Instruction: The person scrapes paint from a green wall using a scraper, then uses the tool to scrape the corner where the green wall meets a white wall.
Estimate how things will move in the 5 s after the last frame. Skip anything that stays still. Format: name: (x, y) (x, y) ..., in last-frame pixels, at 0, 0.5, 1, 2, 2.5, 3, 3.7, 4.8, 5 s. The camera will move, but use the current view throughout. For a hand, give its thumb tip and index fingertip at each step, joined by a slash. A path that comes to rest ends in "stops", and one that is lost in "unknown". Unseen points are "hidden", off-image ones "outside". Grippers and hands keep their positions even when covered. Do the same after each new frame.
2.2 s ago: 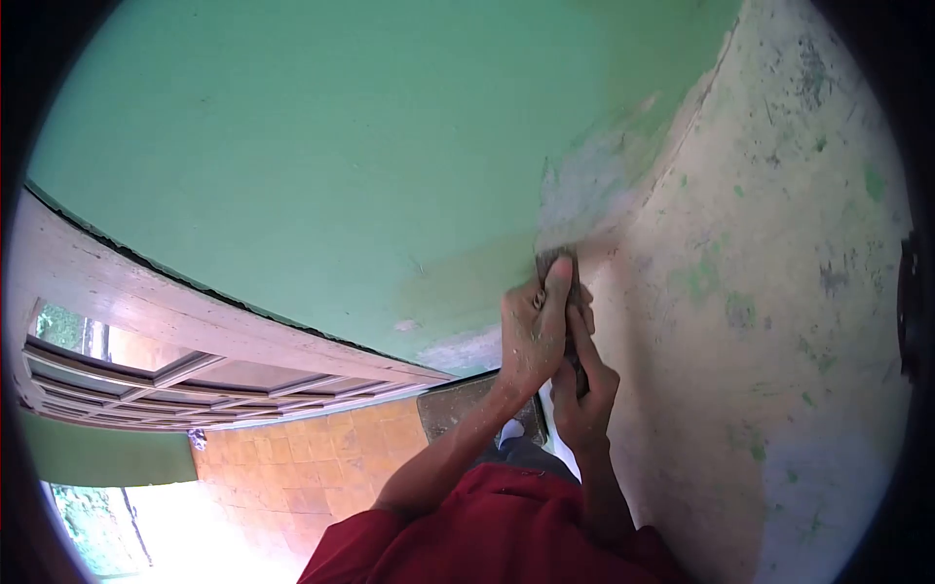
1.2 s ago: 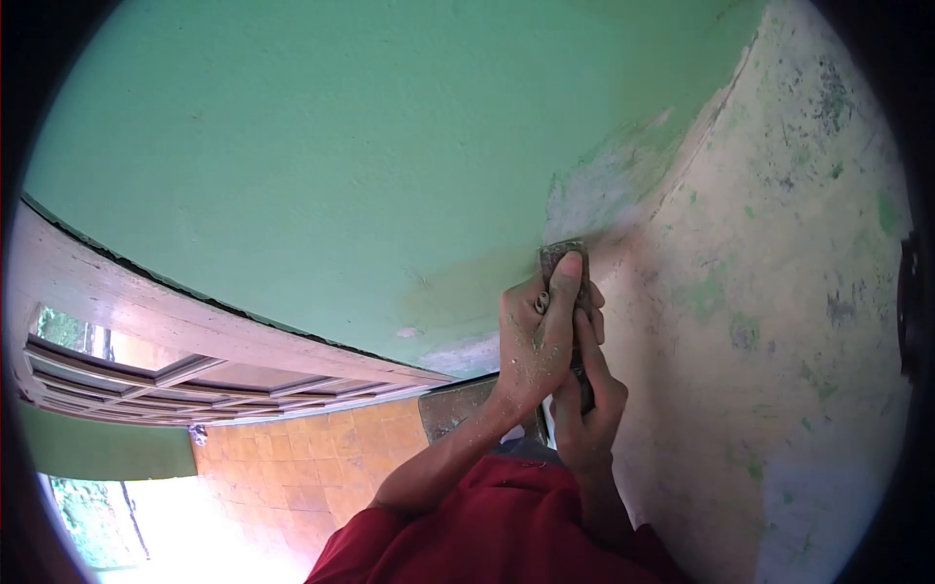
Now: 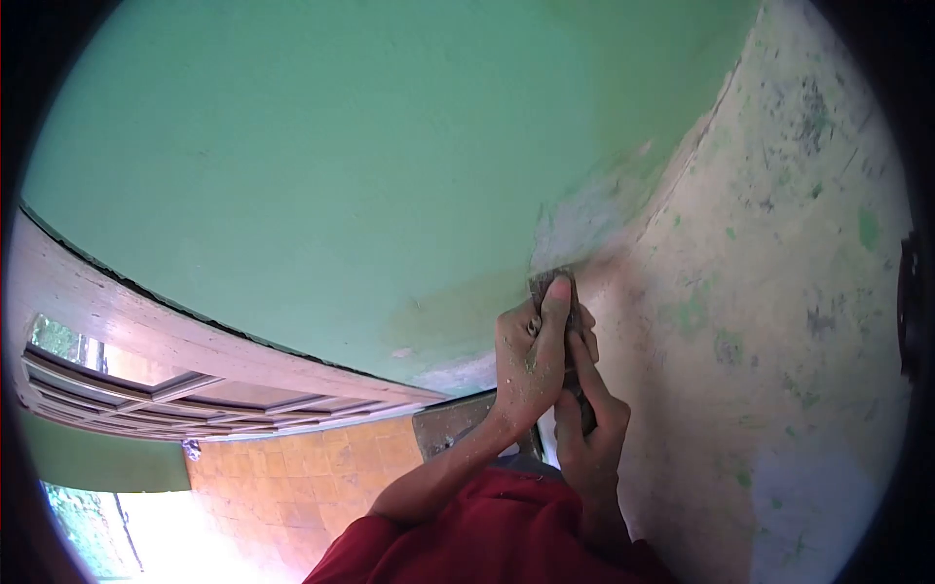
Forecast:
metal paint scraper with dark handle: (570, 333) (570, 331) (577, 320) (580, 311) (581, 319) (567, 325) (533, 435) (546, 358) (549, 347)
left hand: (558, 271)/(582, 325) (559, 273)/(582, 325) (565, 252)/(591, 309) (561, 227)/(596, 294) (564, 242)/(591, 302) (556, 225)/(592, 299) (428, 459)/(423, 462) (517, 411)/(543, 356) (510, 361)/(567, 313)
right hand: (565, 391)/(574, 331) (559, 390)/(566, 334) (568, 388)/(574, 329) (568, 382)/(576, 315) (570, 385)/(579, 317) (564, 374)/(579, 302) (548, 453)/(544, 419) (592, 421)/(579, 360) (599, 414)/(574, 351)

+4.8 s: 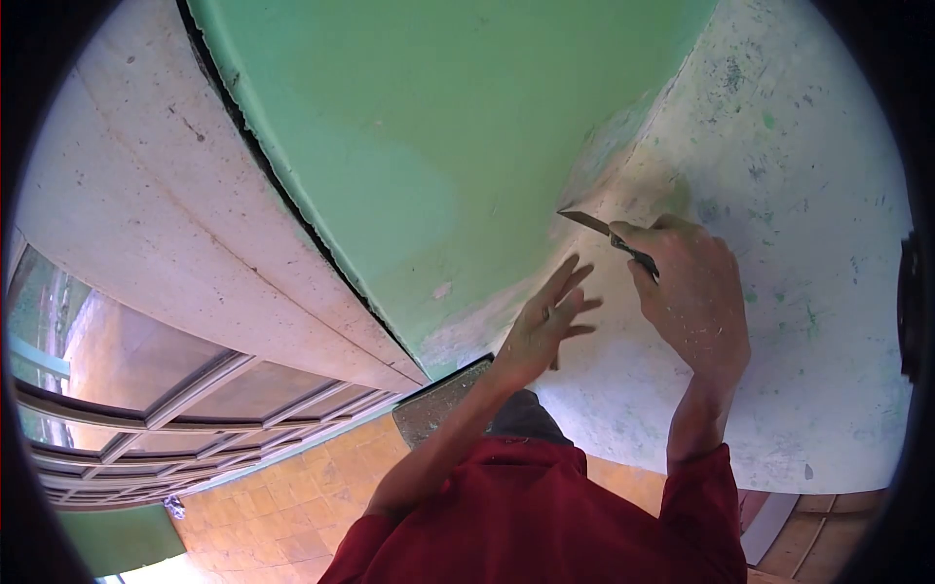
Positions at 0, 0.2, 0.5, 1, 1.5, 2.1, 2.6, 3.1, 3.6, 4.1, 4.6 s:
metal paint scraper with dark handle: (605, 231) (604, 223) (600, 229) (600, 223) (614, 266) (567, 297) (560, 285) (561, 278) (561, 281) (561, 288) (566, 291)
left hand: (582, 290)/(575, 257) (585, 234)/(595, 213) (596, 231)/(602, 216) (589, 228)/(600, 217) (565, 263)/(557, 250) (561, 283)/(557, 272) (556, 253)/(566, 259) (557, 245)/(568, 262) (556, 248)/(563, 267) (555, 255)/(558, 274) (549, 252)/(552, 276)
right hand: (649, 264)/(628, 225) (655, 253)/(627, 215) (647, 250)/(614, 221) (647, 257)/(616, 221) (636, 295)/(626, 261) (571, 313)/(575, 272) (562, 298)/(566, 263) (562, 293)/(566, 258) (563, 297)/(567, 262) (565, 303)/(566, 267) (575, 324)/(577, 282)

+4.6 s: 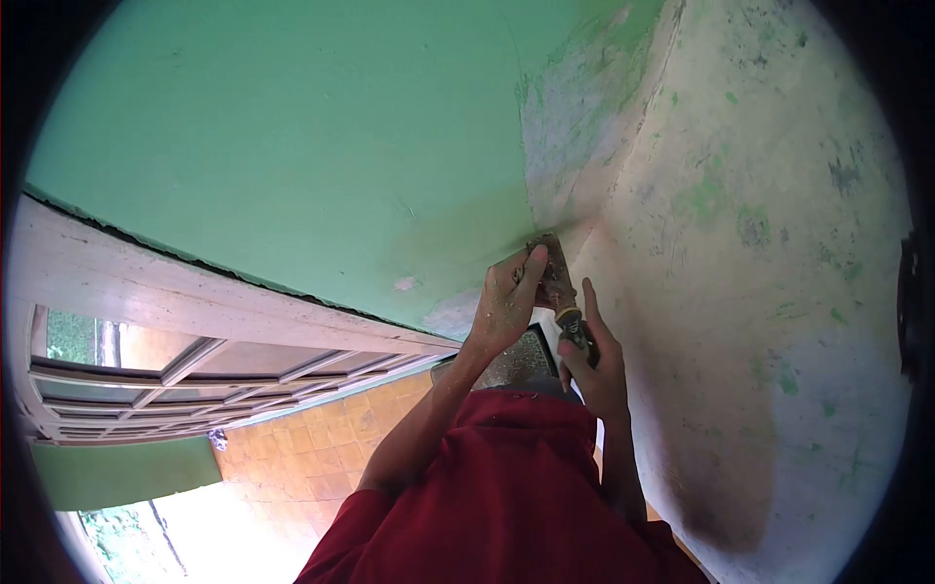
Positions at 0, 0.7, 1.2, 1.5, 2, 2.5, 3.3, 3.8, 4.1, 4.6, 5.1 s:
metal paint scraper with dark handle: (561, 296) (568, 268) (568, 273) (568, 270) (568, 267) (573, 248) (582, 223) (580, 243) stops
left hand: (540, 246)/(549, 274) (555, 224)/(577, 253) (558, 225)/(581, 265) (556, 224)/(579, 263) (555, 209)/(576, 256) (558, 184)/(585, 238) (564, 152)/(592, 220) (563, 163)/(590, 227) (557, 169)/(588, 232) stops
right hand: (563, 341)/(582, 285) (562, 304)/(579, 257) (562, 306)/(581, 259) (563, 303)/(582, 254) (559, 306)/(582, 247) (561, 305)/(583, 243) (570, 302)/(599, 219) (573, 302)/(601, 227) (565, 307)/(592, 238) (561, 296)/(590, 233) (565, 298)/(592, 230)

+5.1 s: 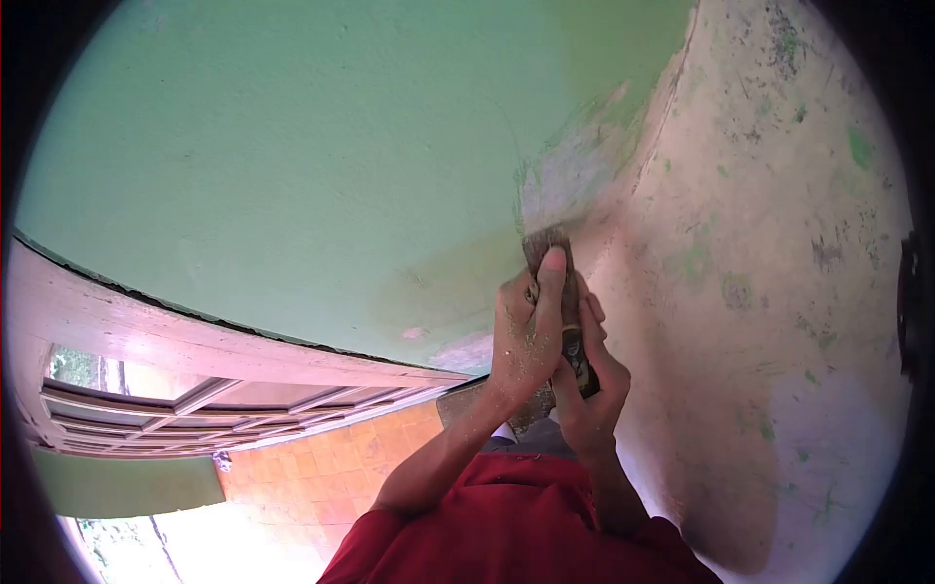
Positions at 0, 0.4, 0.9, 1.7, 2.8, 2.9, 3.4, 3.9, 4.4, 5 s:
metal paint scraper with dark handle: (570, 307) (574, 301) (577, 290) (577, 296) (572, 309) (575, 293) (577, 298) (568, 307) (575, 300) (580, 286)
left hand: (554, 240)/(580, 292) (555, 241)/(585, 295) (555, 235)/(583, 294) (553, 233)/(591, 297) (553, 231)/(592, 293) (550, 213)/(591, 281) (556, 220)/(594, 288) (545, 230)/(587, 298) (556, 217)/(594, 279) (556, 202)/(600, 274)
right hand: (561, 351)/(586, 288) (565, 358)/(591, 295) (564, 358)/(592, 288) (568, 360)/(590, 294) (565, 362)/(592, 293) (563, 353)/(591, 281) (570, 361)/(595, 289) (559, 366)/(583, 299) (565, 364)/(588, 295) (571, 345)/(605, 267)

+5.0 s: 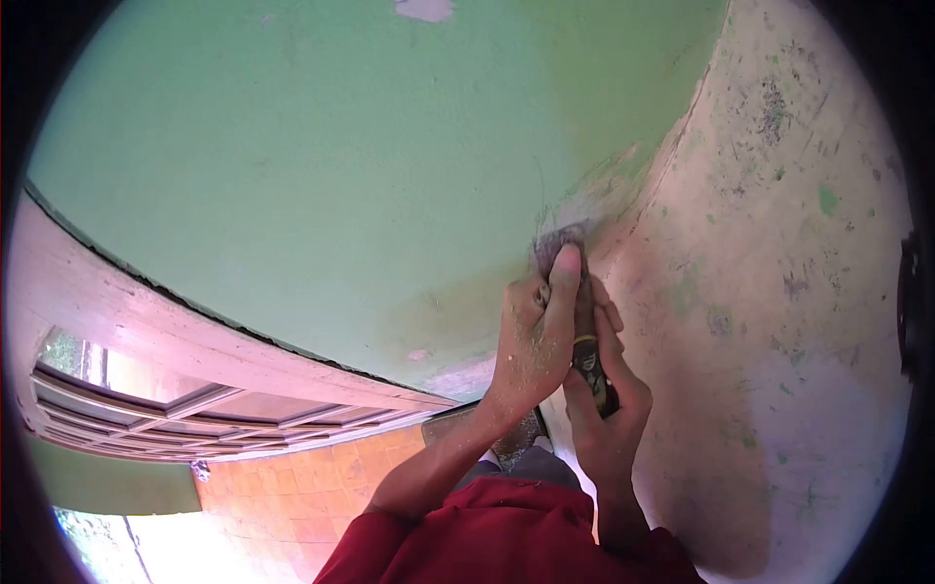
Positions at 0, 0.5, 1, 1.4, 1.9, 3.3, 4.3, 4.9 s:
metal paint scraper with dark handle: (583, 315) (547, 415) (502, 431) (591, 325) (600, 316) (592, 294) (590, 311) (590, 309)
left hand: (568, 242)/(601, 305) (445, 434)/(444, 434) (438, 421)/(441, 413) (532, 327)/(569, 320) (576, 245)/(606, 277) (564, 231)/(594, 280) (567, 250)/(589, 295) (560, 250)/(590, 293)
right hand: (572, 367)/(605, 299) (547, 443)/(555, 415) (513, 472)/(520, 419) (587, 382)/(620, 311) (599, 383)/(621, 309) (589, 376)/(598, 308) stops

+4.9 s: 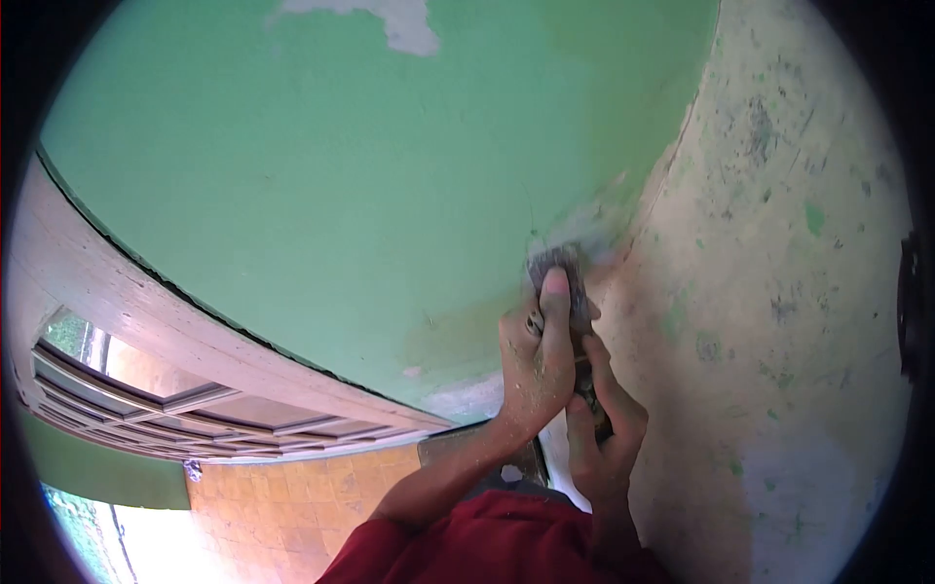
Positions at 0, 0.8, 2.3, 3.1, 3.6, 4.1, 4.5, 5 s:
right hand: (575, 398)/(585, 337) (564, 397)/(578, 341) (559, 402)/(572, 351) (563, 405)/(575, 349) (566, 403)/(578, 347) (569, 405)/(584, 343) (572, 395)/(584, 331) (567, 391)/(582, 329)

